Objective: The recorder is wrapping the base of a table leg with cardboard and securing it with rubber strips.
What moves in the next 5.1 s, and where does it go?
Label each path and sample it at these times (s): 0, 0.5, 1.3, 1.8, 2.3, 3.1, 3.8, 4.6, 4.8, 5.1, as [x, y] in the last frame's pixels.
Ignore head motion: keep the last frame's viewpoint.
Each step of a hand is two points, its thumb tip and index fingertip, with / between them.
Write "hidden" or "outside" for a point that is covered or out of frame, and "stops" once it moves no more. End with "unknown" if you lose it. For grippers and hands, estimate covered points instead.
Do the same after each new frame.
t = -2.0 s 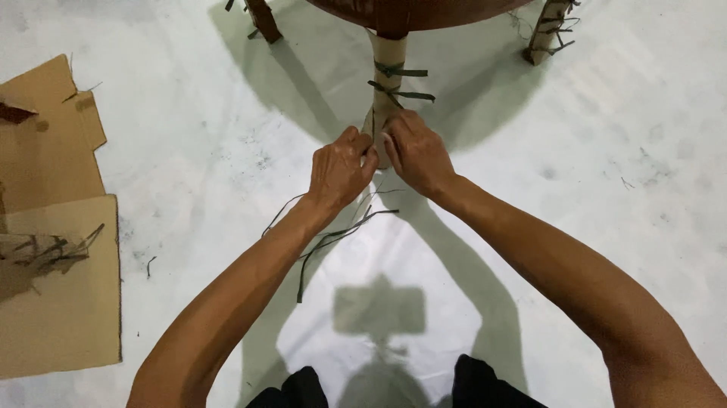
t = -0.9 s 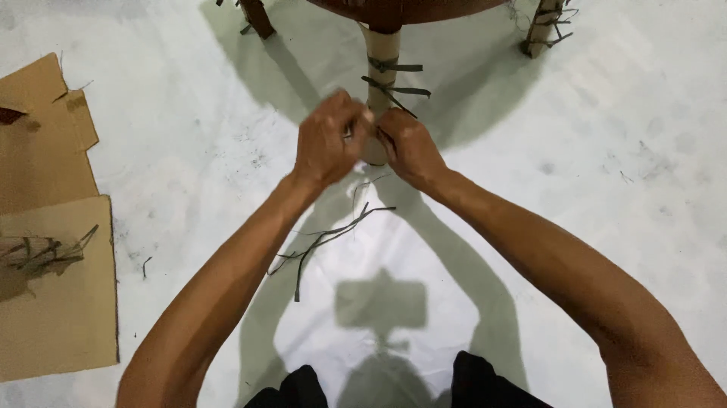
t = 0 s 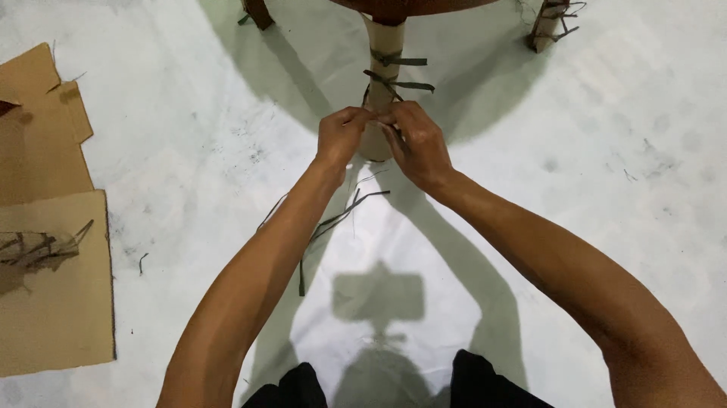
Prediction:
dark rubber strip: [375, 113] [377, 110] [381, 115] [378, 112] [388, 104] [387, 101] [387, 103] [383, 98] [378, 101] [379, 104]
fine dark thread: [361, 181] [361, 181] [353, 178] [310, 144] [283, 258] [332, 230] stops
left hand: [367, 113]/[373, 117] [339, 99]/[346, 109] [341, 214]/[338, 226] [260, 157]/[266, 192] [308, 286]/[299, 295] [332, 204]/[317, 209] [356, 110]/[365, 62] [344, 104]/[345, 106] [360, 109]/[360, 83] [360, 110]/[366, 106]
right hand: [383, 120]/[381, 123] [413, 117]/[409, 123] [405, 119]/[403, 128] [404, 123]/[402, 130] [415, 136]/[417, 141] [414, 129]/[414, 133] [400, 135]/[397, 135] [388, 172]/[399, 167] [387, 131]/[396, 97] [390, 116]/[390, 117]

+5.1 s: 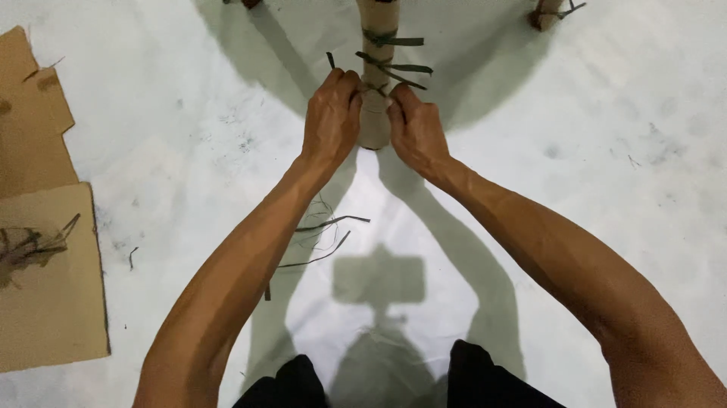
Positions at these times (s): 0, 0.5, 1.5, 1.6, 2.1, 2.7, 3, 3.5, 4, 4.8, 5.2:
dark rubber strip: [377, 90] [382, 93] [387, 100] [390, 98] [394, 93] [390, 95] [388, 93] [374, 93] stops
dark rubber strip: [306, 229] [306, 229] [306, 229] [306, 229] [306, 229] [306, 229] [306, 229] [306, 229] [306, 229] [315, 214] [343, 193]
left hand: [357, 96]/[363, 92] [347, 95]/[351, 96] [377, 98]/[369, 99] [379, 99]/[371, 98] [374, 98]/[371, 94] [369, 96]/[369, 94] [351, 97]/[357, 91] [328, 121]/[331, 117] [272, 229]/[265, 226] [311, 221]/[310, 216] [323, 205]/[326, 196]
right hand: [389, 102]/[389, 103] [409, 100]/[401, 101] [391, 119]/[382, 122] [397, 111]/[387, 115] [393, 103]/[382, 114] [391, 94]/[386, 100] [404, 98]/[397, 96] [417, 114]/[411, 131] [395, 185]/[395, 187] [350, 196]/[341, 170] [367, 190]/[372, 202]

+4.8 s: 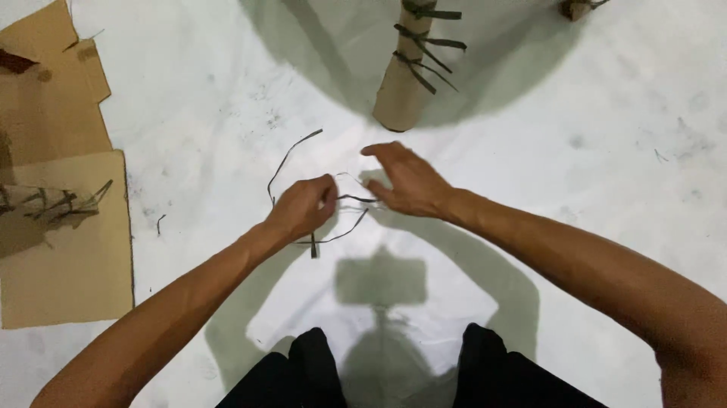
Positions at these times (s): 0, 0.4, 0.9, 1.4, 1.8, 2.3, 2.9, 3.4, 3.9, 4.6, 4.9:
dark rubber strip: [340, 197] [369, 178] [447, 130] [426, 107] [416, 95] [418, 105] [418, 112] [393, 112] [395, 103] [403, 112] [401, 112]
left hand: [331, 205]/[331, 200] [344, 189]/[347, 180] [317, 170]/[322, 158] [416, 119]/[395, 95] [407, 118]/[390, 102] [385, 96]/[383, 100] [377, 112]/[378, 118] [383, 141]/[383, 147] [398, 121]/[393, 120] [395, 109]/[400, 115] [393, 111]/[392, 122]
right hand: [373, 181]/[365, 154] [390, 175]/[394, 188] [451, 126]/[446, 138] [447, 99]/[439, 96] [415, 93]/[405, 98] [416, 93]/[413, 104] [420, 140]/[417, 142] [398, 121]/[399, 120] [398, 125]/[397, 120] [411, 109]/[411, 113] [409, 117]/[408, 118]

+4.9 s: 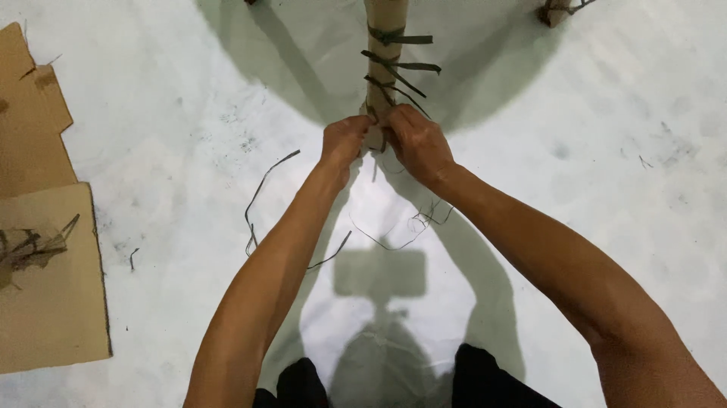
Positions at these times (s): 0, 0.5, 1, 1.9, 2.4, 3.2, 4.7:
dark rubber strip: [378, 124] [376, 114] [377, 108] [371, 106] [371, 110] [376, 112] [382, 115]
left hand: [371, 117]/[370, 128] [352, 110]/[354, 113] [339, 105]/[342, 107] [358, 121]/[362, 128] [370, 118]/[355, 94] [360, 131]/[362, 132] [374, 116]/[372, 115]
right hand: [388, 124]/[386, 125] [401, 125]/[394, 119] [398, 116]/[394, 118] [372, 105]/[379, 104] [373, 102]/[381, 113] [381, 90]/[380, 109] [391, 120]/[390, 102]

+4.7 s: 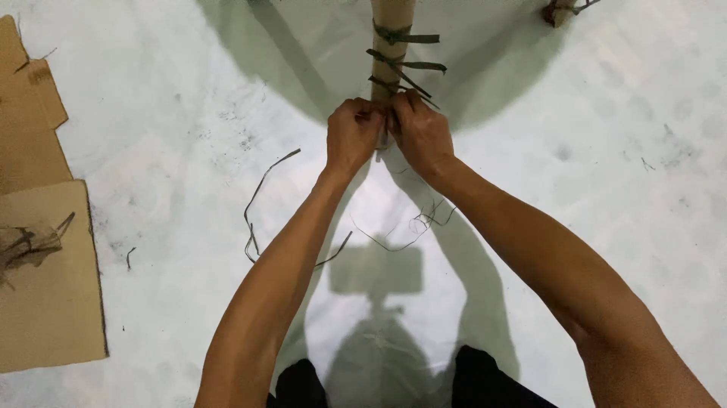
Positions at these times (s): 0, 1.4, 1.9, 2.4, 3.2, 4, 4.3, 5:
dark rubber strip: [385, 112] [382, 112] [386, 92] stops
thin dark rubber strip: [249, 204] [249, 204] [262, 174] [265, 166] [364, 130] [377, 77] [402, 85] [369, 99]
left hand: [378, 113]/[375, 112] [359, 110]/[370, 118] [268, 153]/[266, 149] [265, 159]/[268, 165] [306, 140]/[307, 139] [365, 93]/[374, 76] [364, 94]/[367, 77] [361, 113]/[356, 114]
right hand: [395, 117]/[394, 99] [398, 114]/[407, 118] [454, 168]/[453, 163] [436, 173]/[433, 169] [411, 165]/[402, 149] [402, 102]/[392, 103] [396, 98]/[393, 102] [396, 108]/[394, 108]

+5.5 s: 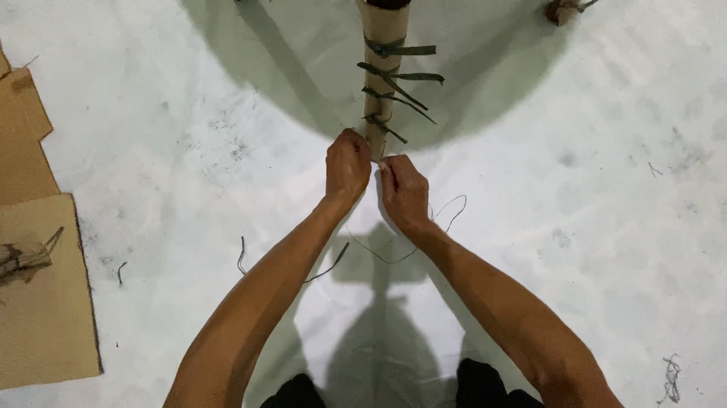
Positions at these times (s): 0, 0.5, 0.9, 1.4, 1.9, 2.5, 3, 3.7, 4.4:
thin dark rubber strip: [381, 156] [366, 139] [363, 136] [367, 147] [373, 149] [378, 136] [377, 131] [370, 137] [378, 136]
left hand: [363, 141]/[363, 148] [360, 163]/[360, 166] [373, 154]/[373, 152] [360, 144]/[359, 149] [372, 142]/[371, 155] [340, 122]/[341, 132] [343, 118]/[344, 124] [344, 128]/[346, 132] [366, 144]/[370, 145]
right hand: [383, 161]/[381, 168] [372, 142]/[369, 141] [371, 147]/[366, 142] [376, 157]/[368, 152] [379, 151]/[376, 151] [413, 131]/[402, 139] [388, 151]/[390, 158] [390, 149]/[386, 146] [399, 146]/[389, 136]

